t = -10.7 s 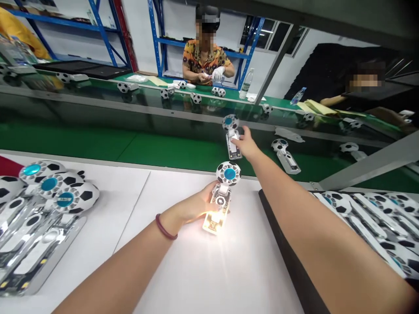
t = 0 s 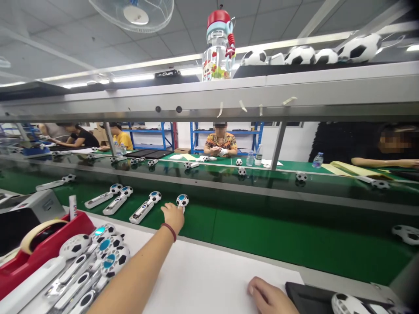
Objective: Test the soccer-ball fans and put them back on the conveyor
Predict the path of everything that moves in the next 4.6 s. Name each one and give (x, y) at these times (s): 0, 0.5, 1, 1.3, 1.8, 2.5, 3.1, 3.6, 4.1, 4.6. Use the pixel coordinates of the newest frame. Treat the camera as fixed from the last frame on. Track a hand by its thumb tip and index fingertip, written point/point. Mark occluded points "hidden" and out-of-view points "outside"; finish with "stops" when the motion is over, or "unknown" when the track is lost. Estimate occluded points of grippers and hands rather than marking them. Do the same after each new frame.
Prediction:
soccer-ball handheld fan: (181, 206) (173, 206) (178, 206) (242, 227) (295, 306) (288, 299) (275, 273) (271, 273) stops
soccer-ball handheld fan: (145, 208) (145, 208) (171, 205) (248, 217) hidden (232, 275) (228, 247) (231, 253) (235, 255) (233, 257)
left hand: (186, 216)/(182, 209) (168, 215)/(164, 212) (180, 207)/(178, 210) (228, 245)/(225, 236) (253, 288)/(241, 241) (219, 237)/(223, 248) (228, 267)/(221, 253) (222, 268)/(220, 260) (223, 270)/(223, 263) (223, 271)/(224, 262)
right hand: (252, 289)/(252, 299) (255, 289)/(252, 295) (253, 282)/(249, 287) (262, 269)/(264, 254) (286, 266)/(267, 253) (284, 250)/(271, 262) (264, 272)/(262, 261) (265, 271)/(264, 264) (263, 284)/(263, 262) (262, 285)/(261, 261)

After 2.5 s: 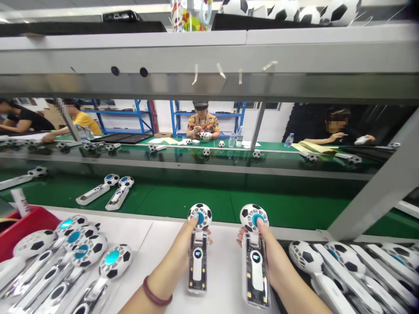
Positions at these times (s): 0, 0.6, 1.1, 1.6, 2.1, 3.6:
soccer-ball handheld fan: (255, 255) (246, 236) (243, 237) (241, 237) stops
soccer-ball handheld fan: (198, 248) (201, 221) (201, 228) (204, 229) stops
left hand: (198, 213)/(203, 223) (208, 238)/(201, 228) (202, 239)/(201, 234) (203, 241)/(203, 236) (203, 242)/(204, 234) (207, 247)/(205, 233)
right hand: (255, 216)/(244, 228) (238, 236)/(237, 228) (239, 236)/(239, 231) (237, 246)/(238, 229) (236, 247)/(236, 228) (236, 251)/(241, 222)

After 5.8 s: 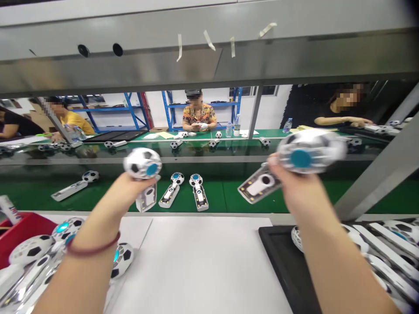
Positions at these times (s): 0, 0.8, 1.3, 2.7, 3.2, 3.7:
soccer-ball handheld fan: (288, 167) (241, 171) stops
soccer-ball handheld fan: (145, 178) (187, 179) stops
soccer-ball handheld fan: (172, 190) (187, 193) (196, 209) (212, 230) (212, 231) (209, 227)
soccer-ball handheld fan: (199, 192) (210, 192) (243, 211) (240, 220) stops
left hand: (164, 180)/(160, 175) (194, 189)/(192, 191) (190, 185)/(204, 199) (221, 240)/(216, 219) (221, 238)/(215, 217) (218, 233)/(210, 216)
right hand: (253, 164)/(257, 162) (204, 198)/(211, 189) (237, 181)/(229, 188) (235, 229)/(234, 215) (236, 229)/(233, 219) (237, 226)/(235, 219)

